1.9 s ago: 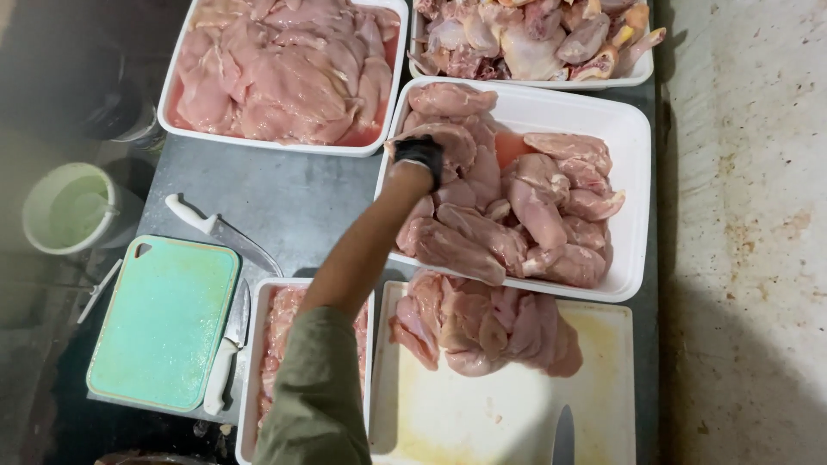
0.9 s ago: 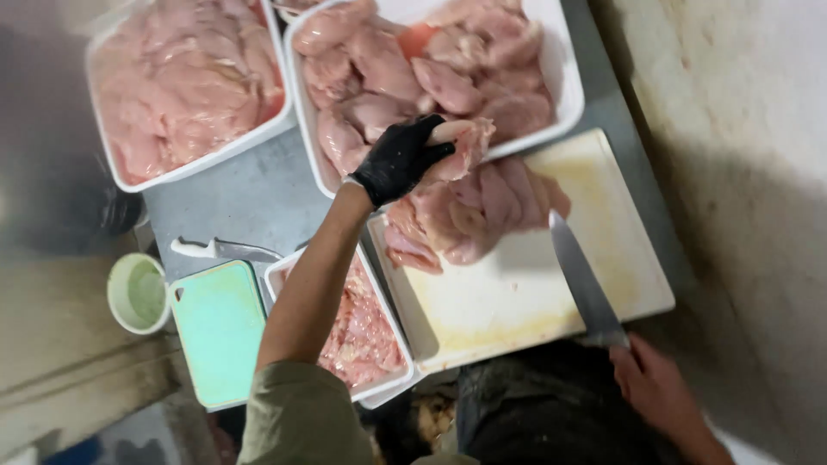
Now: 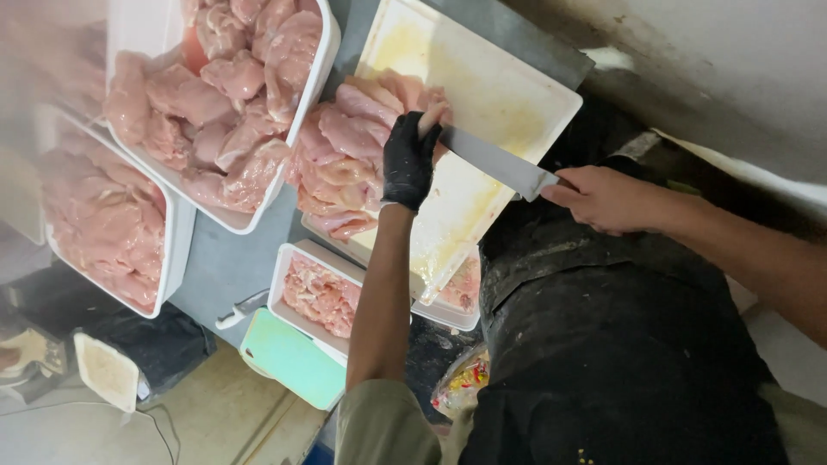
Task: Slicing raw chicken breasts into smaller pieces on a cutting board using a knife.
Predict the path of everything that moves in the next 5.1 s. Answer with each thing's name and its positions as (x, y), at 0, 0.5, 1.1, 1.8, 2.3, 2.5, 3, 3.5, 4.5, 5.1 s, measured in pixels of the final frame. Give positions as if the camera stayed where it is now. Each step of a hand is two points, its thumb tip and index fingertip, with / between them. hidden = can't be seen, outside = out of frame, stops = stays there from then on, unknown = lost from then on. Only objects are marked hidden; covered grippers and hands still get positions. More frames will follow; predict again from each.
large chef's knife with dark handle: (507, 168) (504, 176) (510, 229) (466, 230) (461, 234) (473, 237) (482, 240) (482, 234) (525, 160) (473, 205)
large raw chicken breast: (435, 119) (446, 119) (437, 173) (437, 173) (437, 173) (437, 173) (437, 173) (437, 173) (433, 143) (432, 167)
small raw chicken strip: hidden (427, 114) (367, 222) (407, 240) (404, 239) (407, 237) (412, 237) (401, 241) hidden hidden
left hand: (443, 128)/(444, 103) (436, 123)/(436, 110) (380, 225)/(365, 218) (426, 238)/(396, 242) (428, 236)/(396, 241) (426, 239)/(395, 243) (418, 246)/(409, 240) (394, 244)/(385, 243) (446, 142)/(448, 142) (363, 209)/(358, 206)
right hand: (544, 187)/(558, 209) (537, 198)/(558, 213) (553, 242)/(579, 240) (502, 238)/(522, 229) (497, 247)/(512, 235) (511, 247)/(528, 238) (531, 249)/(547, 235) (529, 248)/(550, 238) (572, 187)/(592, 187) (513, 205)/(542, 214)

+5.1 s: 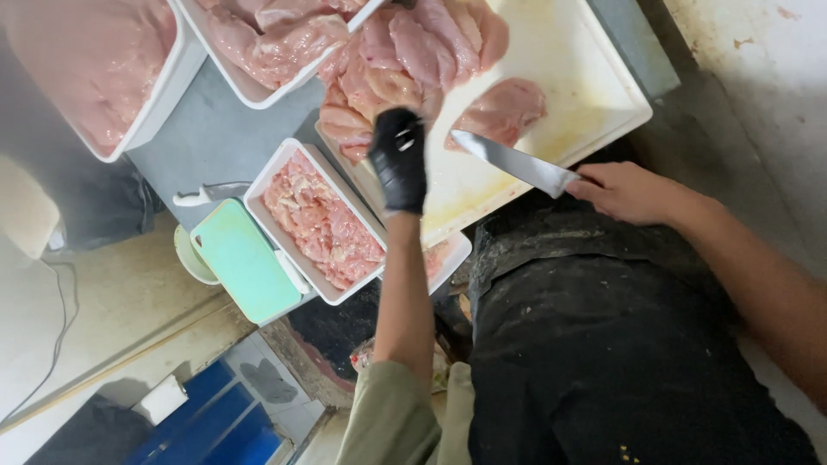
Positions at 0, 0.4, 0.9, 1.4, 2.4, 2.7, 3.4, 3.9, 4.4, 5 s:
large chef's knife with dark handle: (527, 168) (603, 121) (624, 123) (646, 124) (580, 144) (570, 131) (546, 158) (531, 178) (484, 245) (546, 193)
large raw chicken breast: (500, 114) (500, 114) (507, 112) (486, 132) (558, 125) (561, 119) (553, 127) (545, 140) (535, 146) (516, 157)
left hand: (417, 125)/(416, 120) (419, 180)/(415, 171) (485, 122)/(475, 104) (558, 101)/(543, 62) (547, 134)/(561, 101) (549, 140)/(560, 103) (541, 144)/(549, 105) (543, 147)/(546, 114) (532, 141)/(524, 142) (433, 79)/(428, 61)
right hand: (568, 182)/(590, 202) (636, 168)/(644, 190) (653, 171)/(660, 188) (661, 177)/(663, 192) (581, 191)/(573, 198) (566, 152)/(564, 166) (550, 184)/(558, 188) (536, 201)/(543, 208) (507, 272)/(513, 281) (549, 237)/(551, 251)

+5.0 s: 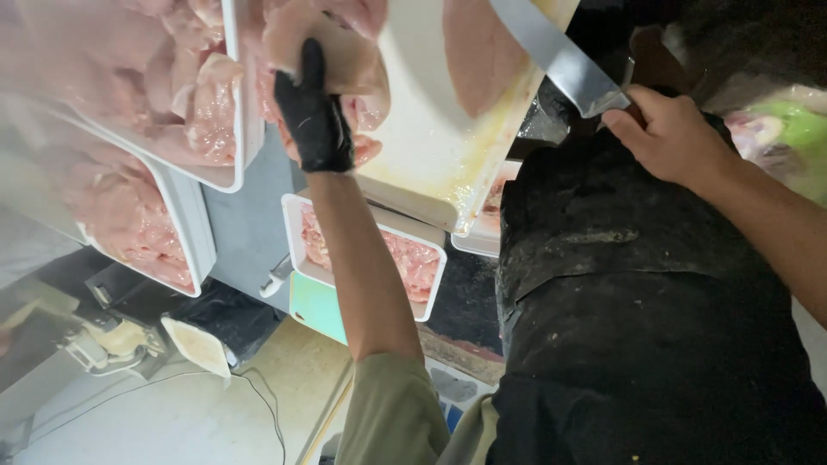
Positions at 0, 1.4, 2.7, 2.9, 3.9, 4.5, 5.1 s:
large chef's knife with dark handle: (569, 65) (565, 43) (515, 207) (519, 180) (516, 81) (575, 20) (564, 41)
large raw chicken breast: (485, 52) outside outside (528, 18) (528, 18) outside outside
thin raw chicken slice: (323, 49) (264, 39) (264, 39) (264, 39) hidden hidden hidden
thin raw chicken slice: hidden hidden hidden hidden outside (260, 18) (260, 18)
left hand: (311, 43)/(300, 26) (526, 27)/outside (514, 22)/outside (454, 18)/(455, 32) (242, 21)/outside (513, 31)/outside (521, 34)/outside
right hand: (607, 118)/(625, 132) (590, 79)/(599, 79) (564, 210)/(575, 211) (568, 190)/(577, 191) (567, 121)/(592, 138) (607, 72)/(629, 85) (590, 69)/(601, 74)

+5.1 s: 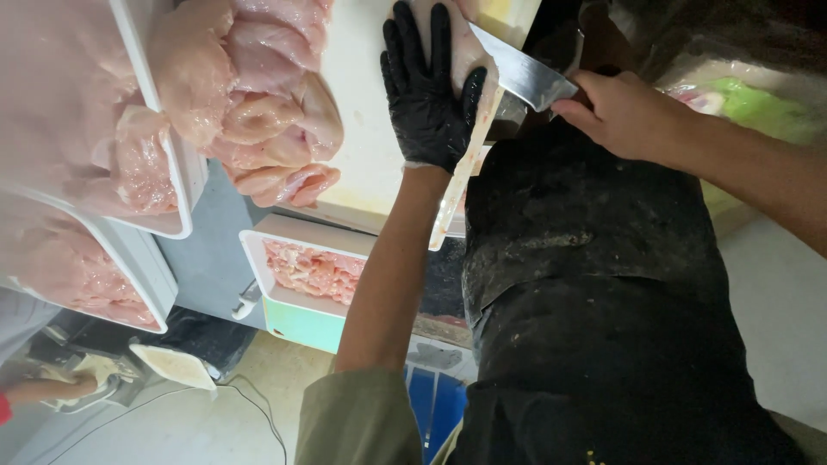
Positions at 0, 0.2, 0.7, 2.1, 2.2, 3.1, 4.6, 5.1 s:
large chef's knife with dark handle: (523, 74) (505, 71) (513, 108) (488, 144) (496, 160) (512, 85) hidden hidden
large raw chicken breast: (459, 45) (463, 48) (460, 54) (483, 110) (478, 120) (440, 85) (266, 21) (266, 21)
smaller raw chicken breast: hidden hidden hidden hidden hidden hidden (61, 135) (26, 35)
left hand: (480, 70)/(435, 13) (477, 67)/(433, 15) (479, 69)/(431, 19) (436, 72)/(447, 85) (423, 84)/(442, 91) (435, 115)/(405, 77) (66, 145)/(25, 141) (4, 24)/outside
right hand: (552, 104)/(562, 105) (523, 98)/(542, 103) (542, 133)/(559, 129) (513, 178)/(536, 169) (523, 193)/(546, 186) (546, 139)/(565, 145) unknown

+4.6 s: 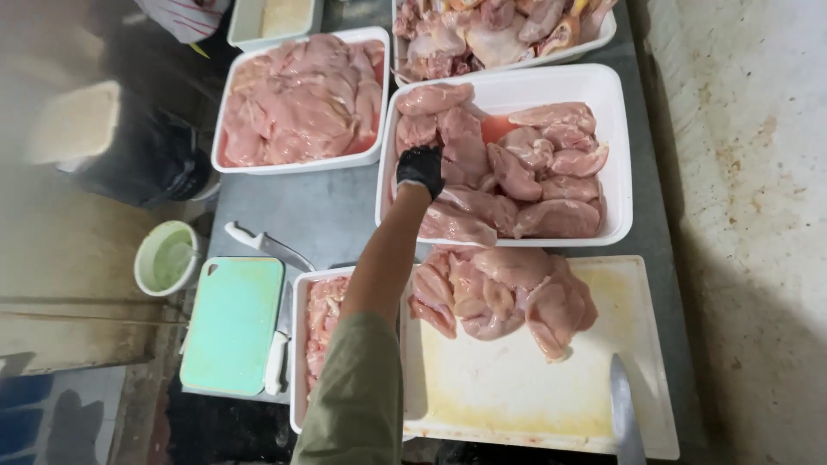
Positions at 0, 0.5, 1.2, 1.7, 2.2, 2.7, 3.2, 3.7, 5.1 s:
large chef's knife with dark handle: hidden hidden (620, 439) outside outside (570, 427) (556, 452) outside outside
smaller raw chicken breast: (448, 173) (488, 154) (474, 306) (544, 399) (550, 401) (553, 397) (566, 420) (544, 418) (522, 403)
small raw chicken trimming: hidden hidden hidden hidden hidden (544, 402) (564, 415) (469, 362) hidden
left hand: (445, 177)/(439, 151) (497, 152)/(487, 138) (478, 310)/(464, 289) (538, 419)/(525, 379) (558, 437)/(558, 429) (545, 422)/(553, 408) (570, 429)/(567, 411) (480, 339)/(482, 328) (541, 436)/(544, 394)

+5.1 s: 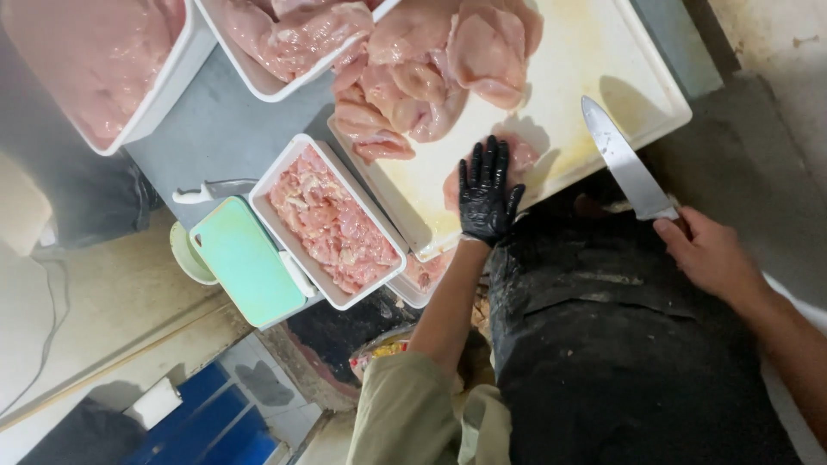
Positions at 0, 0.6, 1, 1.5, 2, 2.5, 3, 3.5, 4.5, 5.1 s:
large chef's knife with dark handle: (631, 174) (580, 200) (520, 205) (550, 204) (586, 192) (612, 177) (564, 192) (557, 175) (526, 189) (508, 222)
smaller raw chicken breast: (494, 168) (486, 171) (486, 171) (486, 171) (486, 171) (486, 171) (520, 175) (527, 156) (523, 154) (520, 169)
left hand: (523, 185)/(505, 144) (483, 230)/(466, 207) (477, 228)/(464, 210) (453, 221)/(452, 211) (334, 237)/(304, 231) (445, 208)/(409, 191) (517, 182)/(534, 158) (535, 179)/(544, 144) (524, 170)/(526, 132) (523, 182)/(521, 142)
right hand: (659, 223)/(663, 229) (627, 237)/(645, 235) (574, 217)/(592, 200) (599, 219)/(625, 208) (637, 224)/(660, 228) (643, 220)/(657, 236) (581, 236)/(578, 254) (553, 200)/(549, 212) (526, 207)/(538, 222) (517, 244)/(518, 254)

